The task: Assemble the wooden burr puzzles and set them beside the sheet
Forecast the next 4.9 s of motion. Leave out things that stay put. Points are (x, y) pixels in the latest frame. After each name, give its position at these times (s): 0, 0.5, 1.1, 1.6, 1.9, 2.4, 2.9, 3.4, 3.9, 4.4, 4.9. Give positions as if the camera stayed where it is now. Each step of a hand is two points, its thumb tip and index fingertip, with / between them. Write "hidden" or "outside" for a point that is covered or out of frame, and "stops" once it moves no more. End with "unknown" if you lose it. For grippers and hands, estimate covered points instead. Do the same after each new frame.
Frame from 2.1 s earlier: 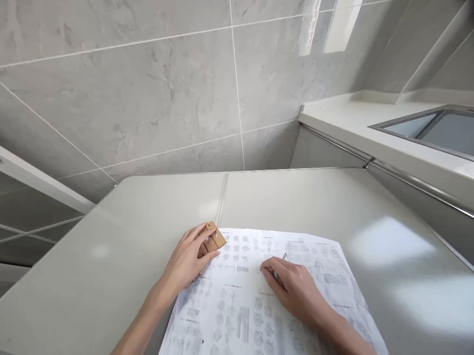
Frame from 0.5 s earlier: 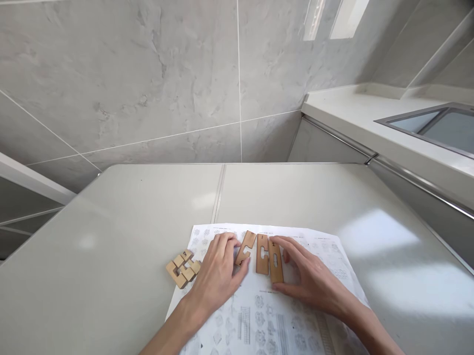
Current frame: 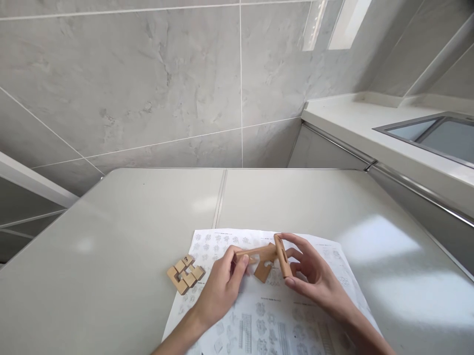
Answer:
flat brown C-notched wooden piece: (256, 253) (267, 263) (265, 269) (280, 276) (279, 279) (275, 275) (272, 277) (271, 278) (271, 280) (262, 269) (248, 252)
flat brown C-notched wooden piece: (264, 268) (264, 268) (264, 268) (264, 268) (264, 268) (264, 268) (264, 268) (264, 268) (264, 268) (264, 268) (260, 282)
flat brown slotted wooden piece: (283, 257) (286, 262) (282, 266) (269, 281) (272, 284) (278, 277) (277, 279) (276, 282) (273, 282) (264, 266) (251, 253)
left hand: (246, 255)/(248, 269) (253, 257)/(250, 280) (258, 267)/(255, 287) (263, 272)/(264, 290) (270, 276)/(275, 291) (266, 274)/(267, 290) (266, 278)/(278, 276) (265, 279)/(275, 281) (264, 280)/(273, 285) (255, 271)/(261, 277) (247, 260)/(247, 269)
right hand: (283, 275)/(279, 237) (296, 289)/(281, 239) (293, 299)/(278, 244) (277, 310)/(267, 251) (269, 324)/(265, 253) (277, 311)/(270, 250) (281, 317)/(267, 253) (279, 321)/(265, 255) (273, 317)/(263, 256) (272, 300)/(267, 247) (263, 284)/(263, 251)

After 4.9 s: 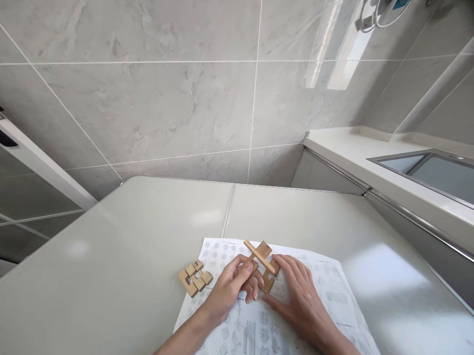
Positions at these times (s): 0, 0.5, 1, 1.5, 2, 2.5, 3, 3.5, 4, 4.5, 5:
flat brown C-notched wooden piece: (258, 256) (249, 251) (249, 249) (251, 251) (256, 257) (258, 262) (259, 261) (260, 263) (265, 272) (264, 277) (264, 284)
flat brown C-notched wooden piece: (270, 279) (272, 273) (283, 255) (286, 249) (288, 250) (276, 258) (273, 261) (271, 261) (268, 260) (267, 263) (268, 271)
flat brown slotted wooden piece: (260, 257) (251, 250) (251, 248) (253, 247) (259, 253) (260, 257) (258, 255) (257, 255) (266, 267) (264, 270) (266, 277)
left hand: (258, 262)/(256, 273) (251, 256)/(253, 263) (252, 255)/(258, 258) (253, 257)/(260, 260) (255, 258)/(259, 267) (256, 258)/(253, 278) (256, 257)/(264, 272) (257, 261)/(264, 276) (266, 271)/(269, 295) (269, 281)/(279, 303) (269, 293)/(282, 319)
right hand: (268, 293)/(269, 260) (272, 283)/(277, 255) (282, 270)/(286, 258) (289, 261)/(287, 248) (293, 262)/(282, 261) (281, 275)/(271, 268) (281, 273)/(271, 270) (280, 271)/(275, 276) (279, 271)/(274, 275) (280, 270)/(276, 280) (280, 280)/(277, 288)

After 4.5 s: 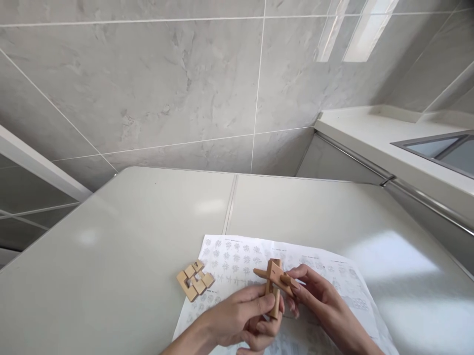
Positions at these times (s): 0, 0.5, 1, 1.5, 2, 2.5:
flat brown C-notched wooden piece: (273, 287) (273, 297) (277, 298) (278, 287) (301, 250) (347, 244)
flat brown C-notched wooden piece: (281, 279) (284, 290) (273, 285) (271, 280) (302, 252) (349, 247)
flat brown slotted wooden piece: (273, 277) (275, 287) (282, 289) (280, 284) (301, 250) (347, 247)
left hand: (280, 294)/(292, 318) (281, 312)/(297, 342) (285, 312)/(283, 334) (276, 292)/(275, 325) (266, 271)/(267, 301) (268, 273)/(265, 296)
right hand: (292, 278)/(285, 286) (292, 290)/(287, 297) (285, 291)/(283, 297) (286, 291)/(288, 305) (309, 263)/(309, 266) (355, 249)/(354, 252)

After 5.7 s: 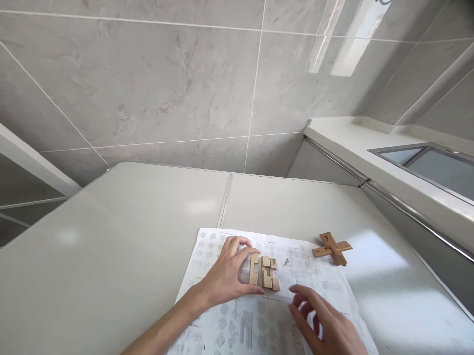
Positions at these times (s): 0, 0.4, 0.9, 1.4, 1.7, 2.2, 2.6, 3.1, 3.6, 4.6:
pale notched wooden block marked 1: (253, 269) (253, 265) (249, 260) (256, 261) (258, 263) (258, 263) (248, 249) (248, 247) (252, 251) (250, 251)
pale notched wooden block marked 2: (267, 272) (268, 278) (268, 278) (268, 278) (268, 278) (268, 278) (268, 278) (269, 267) (271, 273) (272, 257)
pale notched wooden block marked 3: (275, 275) (278, 279) (257, 259) (258, 258) (258, 259) (258, 258) (247, 243) stops
left hand: (270, 300)/(262, 257) (271, 296)/(262, 249) (266, 282)/(259, 244) (270, 289)/(263, 250) (271, 294)/(264, 253) (270, 295)/(265, 253) (262, 270)/(253, 240) (260, 267)/(251, 239) (263, 273)/(256, 243) (263, 271)/(256, 242)
right hand: (287, 302)/(285, 291) (273, 289)/(278, 289) (268, 259)/(265, 258) (268, 259)/(263, 259) (267, 259)/(263, 261) (267, 256)/(263, 262) (268, 254)/(268, 258) (266, 269)/(262, 260) (269, 264)/(265, 264) (277, 247)/(274, 256)

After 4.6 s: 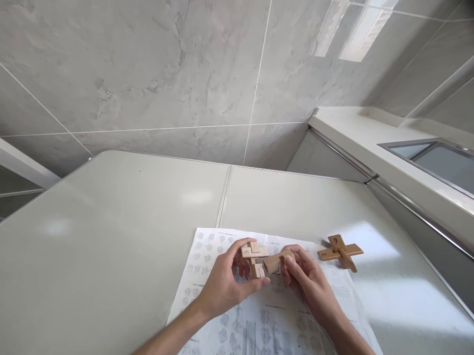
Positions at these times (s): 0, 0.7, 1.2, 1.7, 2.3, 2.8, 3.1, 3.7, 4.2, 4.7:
pale notched wooden block marked 1: (256, 260) (253, 255) (251, 255) (254, 260) (264, 280) (267, 288) (268, 283) (273, 261) (307, 237) (317, 238)
pale notched wooden block marked 2: (277, 261) (279, 265) (286, 255) (272, 259) (274, 274) (273, 283) (272, 281) (278, 259) (306, 239) (316, 240)
pale notched wooden block marked 3: (254, 251) (250, 247) (248, 246) (250, 252) (259, 272) (263, 277) (262, 272) (272, 255) (307, 235) (316, 236)
left hand: (270, 281)/(260, 246) (266, 272)/(252, 238) (265, 271)/(250, 238) (266, 278)/(255, 242) (269, 297)/(274, 262) (273, 308)/(277, 265) (281, 320)/(276, 263) (273, 297)/(264, 244) (260, 267)/(254, 238) (258, 265)/(254, 238)
right hand: (285, 253)/(280, 261) (283, 265)/(268, 250) (286, 257)/(277, 261) (281, 259)/(270, 260) (275, 275)/(284, 281) (277, 281)/(283, 286) (275, 277)/(268, 275) (282, 262)/(283, 291) (304, 240)/(295, 249) (315, 237)/(304, 242)

